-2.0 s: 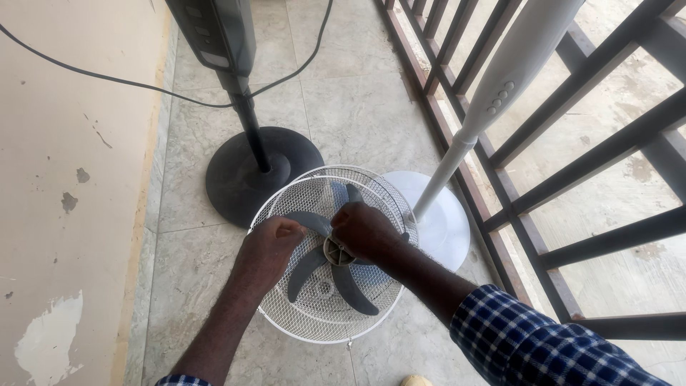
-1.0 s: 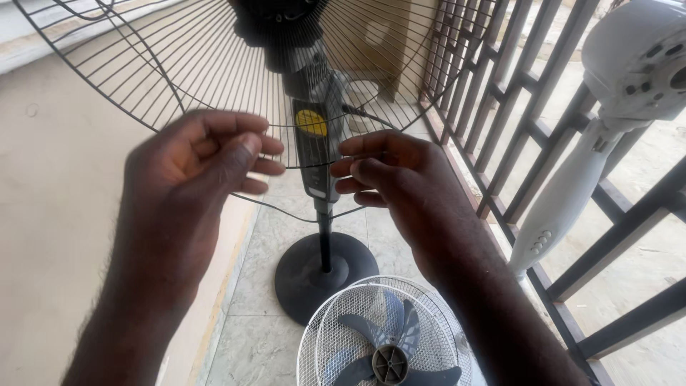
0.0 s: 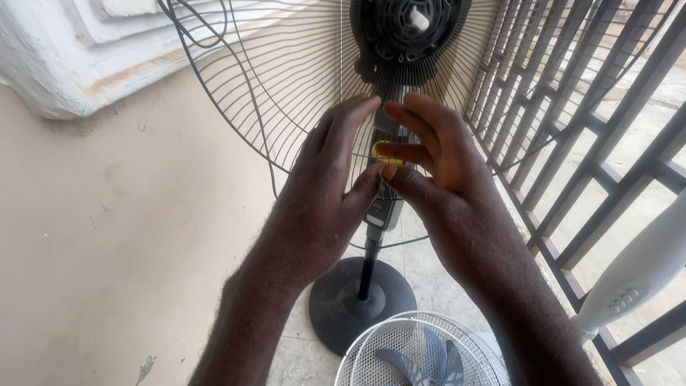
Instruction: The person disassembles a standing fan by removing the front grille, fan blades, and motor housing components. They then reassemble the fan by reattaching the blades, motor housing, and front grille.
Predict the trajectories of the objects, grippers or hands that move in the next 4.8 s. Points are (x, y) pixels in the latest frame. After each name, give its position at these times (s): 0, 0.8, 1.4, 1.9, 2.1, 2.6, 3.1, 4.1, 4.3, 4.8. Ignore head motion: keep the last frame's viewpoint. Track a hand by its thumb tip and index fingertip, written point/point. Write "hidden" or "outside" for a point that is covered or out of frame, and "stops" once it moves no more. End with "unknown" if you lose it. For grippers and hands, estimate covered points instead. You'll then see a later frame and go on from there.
black ribbed locking nut: (413, 18) (413, 18) (413, 18) (413, 18) (413, 18) (413, 18) (413, 18) (413, 18) outside outside
left hand: (385, 170)/(372, 102) (380, 158)/(362, 89) (393, 139)/(379, 74) (397, 120)/(369, 39) (397, 110)/(360, 21) (385, 105)/(349, 29) (380, 71)/(355, 25) (409, 60)/(368, 9) (425, 28)/outside (421, 7)/outside
right hand: (389, 166)/(410, 105) (408, 128)/(433, 53) (437, 83)/outside (446, 57)/outside (448, 56)/outside (434, 63)/outside (425, 64)/outside (429, 65)/outside (432, 57)/outside (430, 67)/outside

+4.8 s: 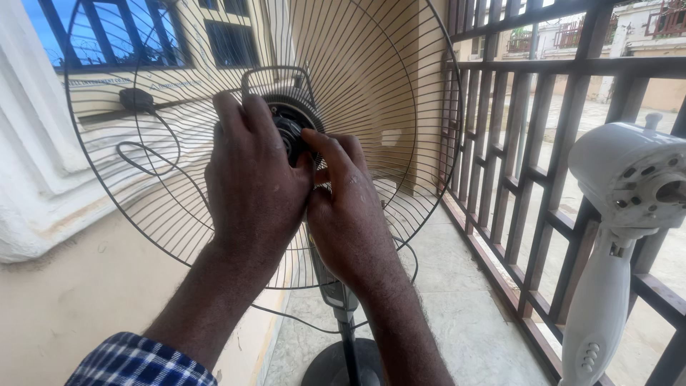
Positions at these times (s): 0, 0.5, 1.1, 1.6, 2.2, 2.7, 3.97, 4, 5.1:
black ribbed locking nut: (283, 138) (283, 142) (270, 145) (282, 147) (287, 131) (284, 138) (293, 130) (294, 131) (302, 139)
left hand: (307, 143)/(256, 110) (314, 147)/(263, 119) (285, 124)/(235, 135) (259, 115)/(266, 156) (313, 161)/(293, 119) (283, 132)/(243, 124) (304, 136)/(263, 112) (304, 134)/(263, 115) (304, 175)/(267, 143)
right hand: (315, 187)/(304, 140) (318, 203)/(307, 145) (311, 201)/(308, 132) (318, 205)/(313, 133) (320, 204)/(315, 133) (314, 202)/(308, 134) (322, 205)/(313, 130) (323, 205)/(313, 128) (336, 200)/(328, 117)

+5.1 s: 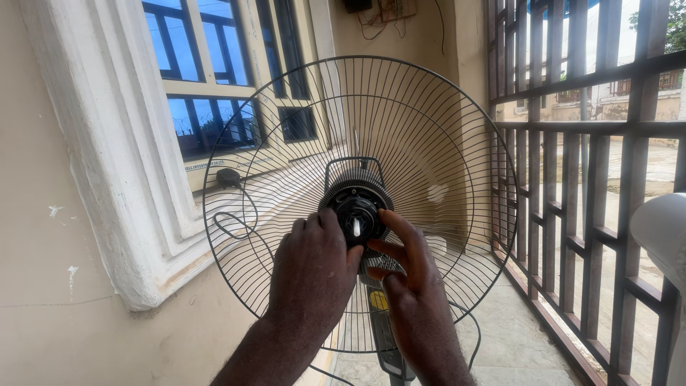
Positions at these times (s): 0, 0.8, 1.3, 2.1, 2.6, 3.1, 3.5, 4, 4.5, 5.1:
black ribbed locking nut: (357, 222) (355, 221) (356, 222) (353, 222) (360, 223) (352, 225) (356, 230) (353, 225) (353, 226) (349, 249)
left hand: (361, 254)/(330, 228) (348, 248)/(331, 214) (342, 251)/(337, 205) (340, 254)/(334, 215) (365, 245)/(342, 199) (363, 251)/(322, 221) (364, 256)/(329, 210) (364, 250)/(320, 217) (357, 242)/(344, 245) (347, 264)/(345, 263)
right hand: (391, 280)/(382, 209) (388, 278)/(382, 210) (389, 280)/(382, 211) (390, 285)/(382, 214) (382, 283)/(378, 217) (384, 285)/(377, 215) (381, 288)/(375, 219) (384, 286)/(378, 216) (380, 285)/(377, 216) (375, 285)/(368, 222)

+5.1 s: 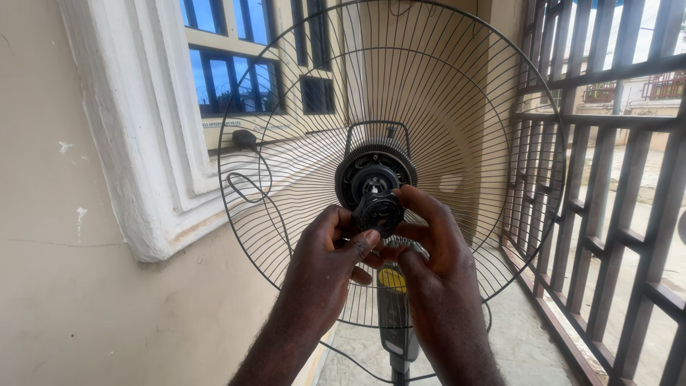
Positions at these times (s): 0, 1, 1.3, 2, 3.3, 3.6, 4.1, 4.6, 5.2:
black ribbed locking nut: (378, 214) outside outside outside hidden hidden outside outside hidden
left hand: (375, 231)/(372, 229) outside outside outside outside outside outside outside (390, 372)/(389, 373)
right hand: (405, 253)/(402, 188) outside/(448, 369) outside outside outside outside outside outside (403, 371)/(399, 360)

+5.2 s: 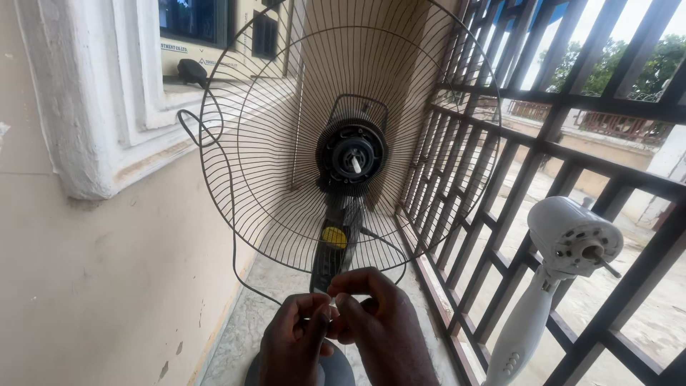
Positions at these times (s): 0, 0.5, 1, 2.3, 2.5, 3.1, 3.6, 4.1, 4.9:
smooth black spacer ring: (353, 158) (353, 158) (353, 158) (353, 158) (353, 158) (353, 158) (346, 138) (363, 136) (347, 138)
left hand: (327, 303)/(325, 305) (299, 252)/(298, 246) (306, 183)/(298, 156) (306, 181)/(303, 142) (307, 180)/(306, 149) (308, 194)/(306, 154) (309, 193)/(311, 157) (332, 178)/(328, 136) (324, 188)/(321, 154)
right hand: (342, 296)/(338, 290) (338, 218)/(335, 208) (341, 199)/(359, 170) (345, 201)/(340, 155) (339, 197)/(333, 150) (324, 184)/(325, 149) (348, 182)/(355, 154) (359, 190)/(375, 144) (359, 182)/(372, 155)

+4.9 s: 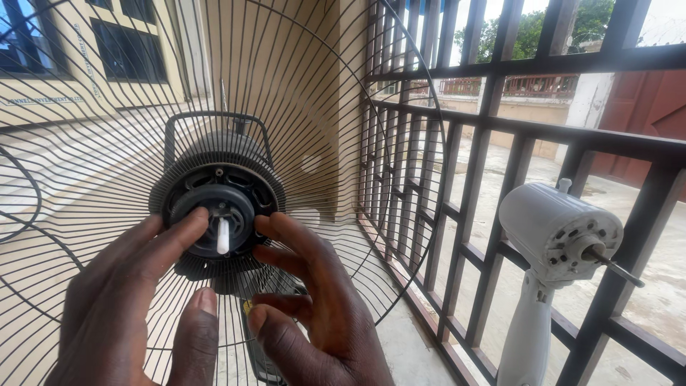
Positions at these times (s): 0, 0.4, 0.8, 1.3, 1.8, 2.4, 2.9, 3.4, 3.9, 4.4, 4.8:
smooth black spacer ring: (213, 219) (221, 219) (229, 230) (194, 323) outside outside outside outside outside outside hidden
left hand: (205, 293)/(190, 231) (195, 293)/(189, 228) (197, 296)/(182, 231) (193, 290)/(173, 237) (286, 383)/(287, 362) outside outside outside outside outside outside
right hand: (255, 296)/(282, 218) (254, 298)/(282, 220) (263, 293)/(291, 221) (245, 302)/(252, 251) outside/(306, 368) outside outside outside outside outside outside

